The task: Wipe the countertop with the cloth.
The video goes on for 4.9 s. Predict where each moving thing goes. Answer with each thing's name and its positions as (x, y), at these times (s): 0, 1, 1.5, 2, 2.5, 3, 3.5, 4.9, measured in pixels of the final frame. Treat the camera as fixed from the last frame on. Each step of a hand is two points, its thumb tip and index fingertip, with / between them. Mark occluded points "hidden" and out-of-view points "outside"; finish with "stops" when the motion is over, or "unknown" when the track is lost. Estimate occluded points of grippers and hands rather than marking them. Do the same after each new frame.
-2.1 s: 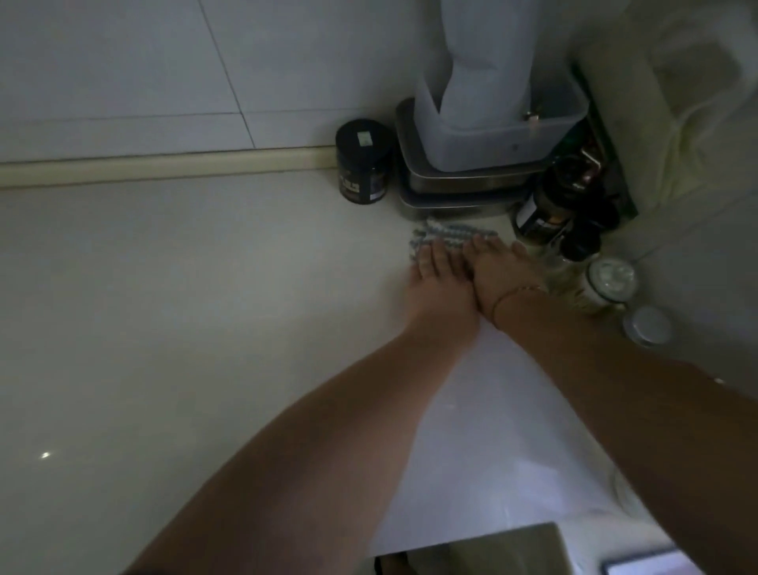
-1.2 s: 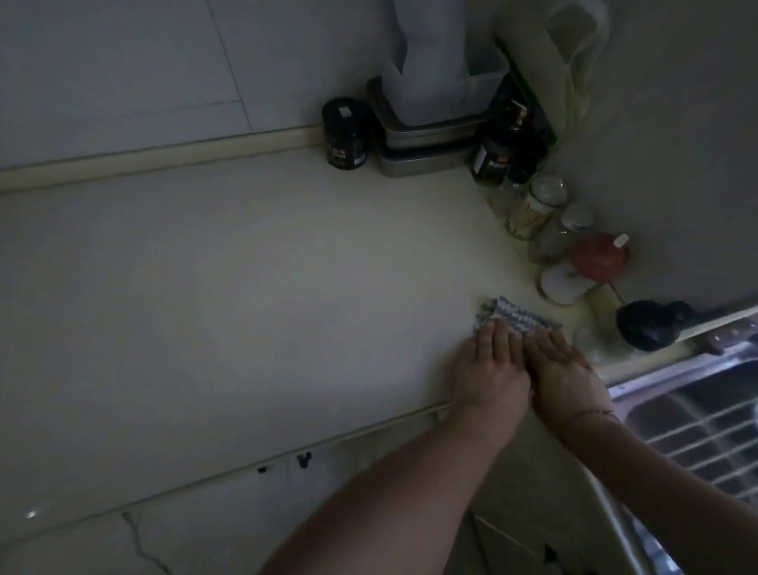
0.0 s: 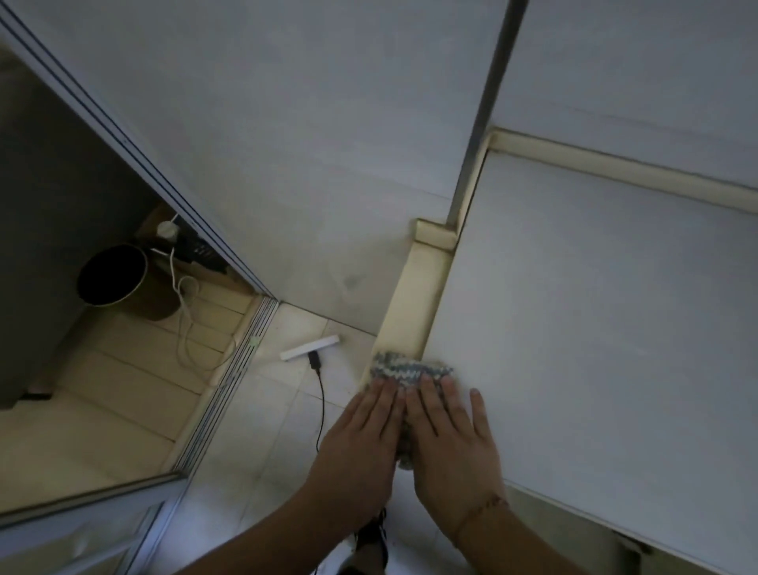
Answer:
grey and white striped cloth: (410, 375) (428, 247) (373, 396) outside outside outside outside outside
left hand: (396, 453)/(392, 405) (418, 286)/(430, 256) (381, 475)/(376, 416) outside outside outside outside outside
right hand: (417, 447)/(421, 406) (430, 281)/(432, 250) (379, 443)/(379, 399) outside outside outside outside outside

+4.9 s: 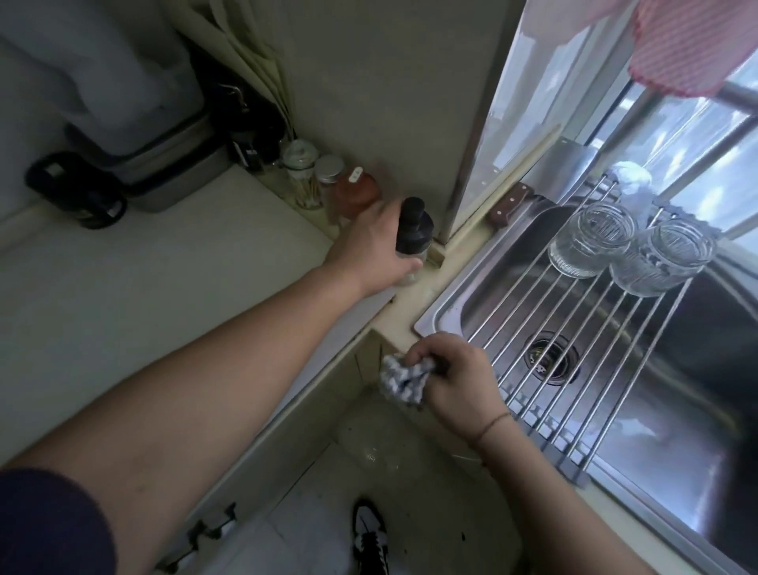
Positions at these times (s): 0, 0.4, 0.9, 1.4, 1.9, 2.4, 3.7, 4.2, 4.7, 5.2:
grey and white striped cloth: (405, 379) (388, 385) outside outside outside outside (741, 424) outside outside outside
left hand: (420, 263)/(407, 215) (407, 312)/(400, 315) outside outside outside outside (755, 456)/(756, 442) (748, 432)/outside outside outside
right hand: (427, 376)/(408, 370) (404, 372)/(402, 360) outside outside outside outside (728, 425)/(737, 426) (732, 443)/outside (752, 424)/outside outside

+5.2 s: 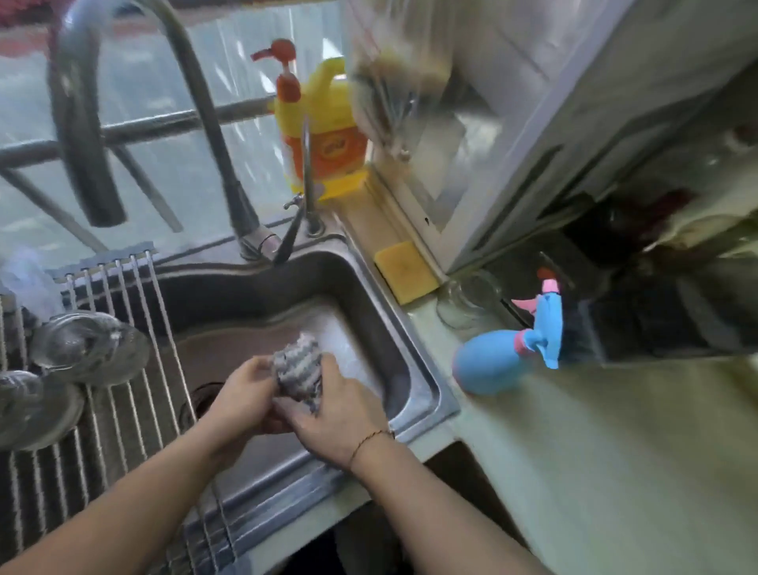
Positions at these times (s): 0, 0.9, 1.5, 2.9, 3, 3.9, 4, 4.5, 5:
grey and white striped cloth: (298, 371) outside outside (527, 424) (525, 426) outside outside outside outside
left hand: (290, 373)/(300, 366) outside outside (521, 480)/(516, 468) (523, 485)/(512, 454) outside outside outside outside
right hand: (282, 396)/(309, 366) outside outside (565, 446)/(549, 434) (569, 454)/(550, 437) outside outside outside outside

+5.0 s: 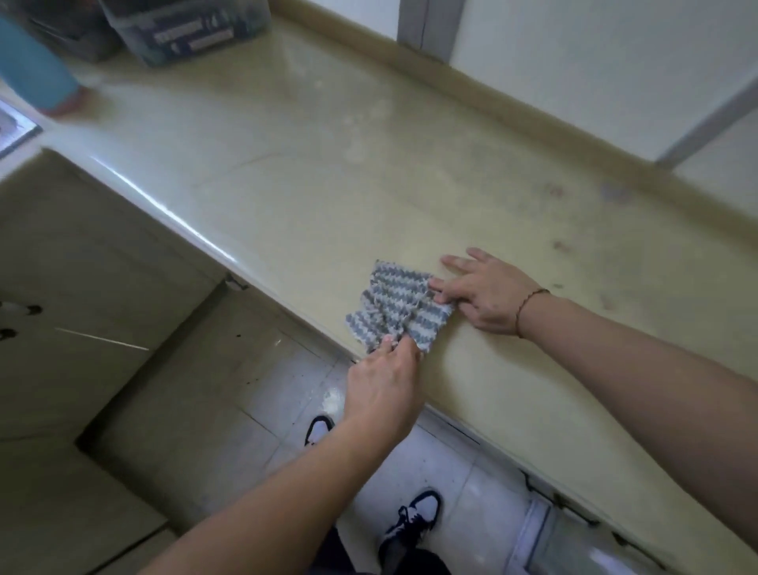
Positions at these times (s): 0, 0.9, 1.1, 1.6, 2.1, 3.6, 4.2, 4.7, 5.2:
grey and white striped cloth: (399, 308) (624, 439) (690, 478) outside outside (149, 246) outside outside outside
left hand: (402, 364)/(411, 354) (635, 546)/(646, 538) outside outside outside (97, 188)/(129, 178) outside outside outside
right hand: (457, 299)/(432, 302) (698, 437)/(645, 406) outside/(701, 446) outside outside (171, 181)/(164, 198) outside outside outside

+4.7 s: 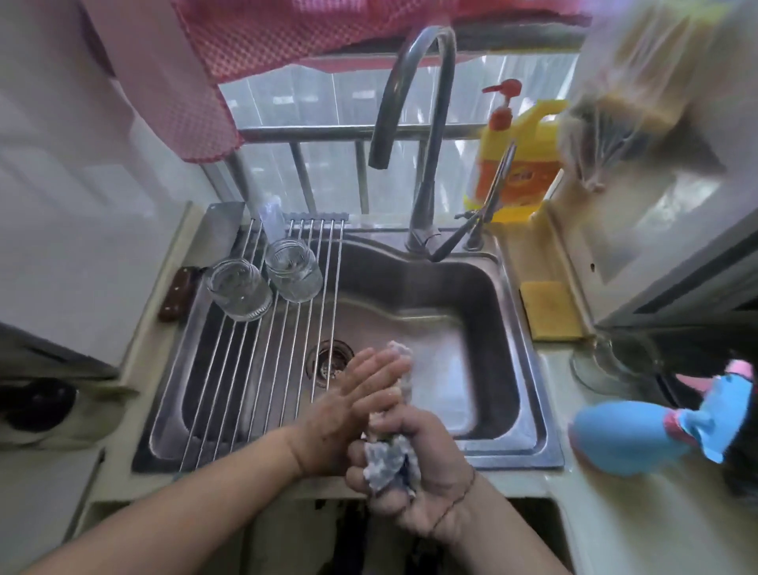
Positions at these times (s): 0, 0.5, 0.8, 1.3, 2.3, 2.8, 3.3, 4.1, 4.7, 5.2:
grey and white striped cloth: (391, 445) (402, 364) (398, 353) (376, 384) outside outside outside outside outside (671, 520)
left hand: (395, 422)/(414, 378) (395, 356)/(389, 360) (401, 373)/(391, 365) (414, 378)/(382, 375) outside outside outside outside (616, 555)/(628, 549) (607, 528)/(624, 520)
right hand: (366, 426)/(374, 434) (410, 374)/(403, 381) (411, 356)/(418, 360) (393, 345)/(399, 355) outside unknown

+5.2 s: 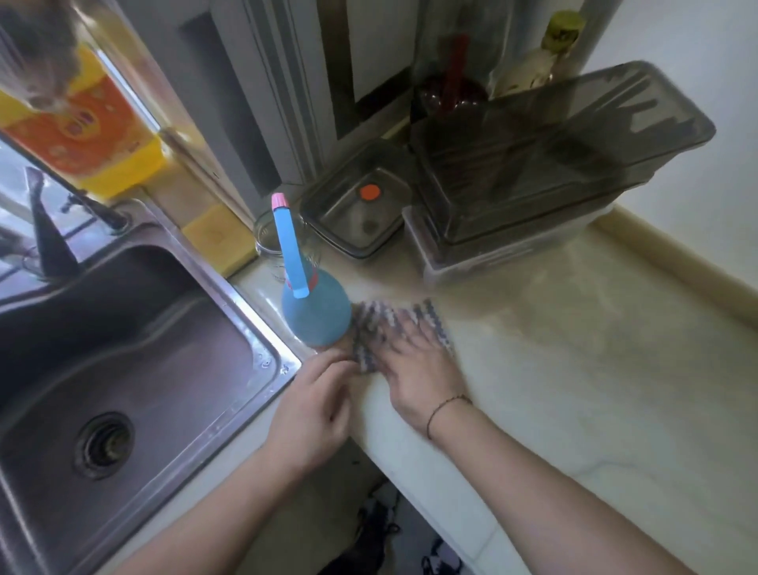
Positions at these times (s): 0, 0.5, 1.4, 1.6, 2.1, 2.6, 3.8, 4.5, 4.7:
grey and white striped cloth: (400, 333) (393, 352) (343, 360) (429, 433) (441, 450) (455, 432) (535, 432) (680, 392) (747, 337)
blue spray bottle with pink nozzle: (313, 300) (314, 291) (290, 295) (304, 305) (296, 301) (296, 301) (296, 301) (296, 301) hidden
left hand: (342, 391)/(357, 370) (357, 311)/(312, 264) (322, 313)/(289, 270) (337, 324)/(305, 280) (379, 426)/(366, 381) (438, 449)/(453, 431) (513, 465)/(534, 448) (667, 412)/(682, 393) (733, 348)/outside
right hand: (385, 364)/(370, 336) (380, 386)/(367, 364) (330, 399)/(317, 366) (417, 479)/(402, 435) (465, 491)/(463, 466) (467, 481)/(456, 448) (554, 496)/(528, 462) (711, 452)/(686, 417) outside/(744, 351)

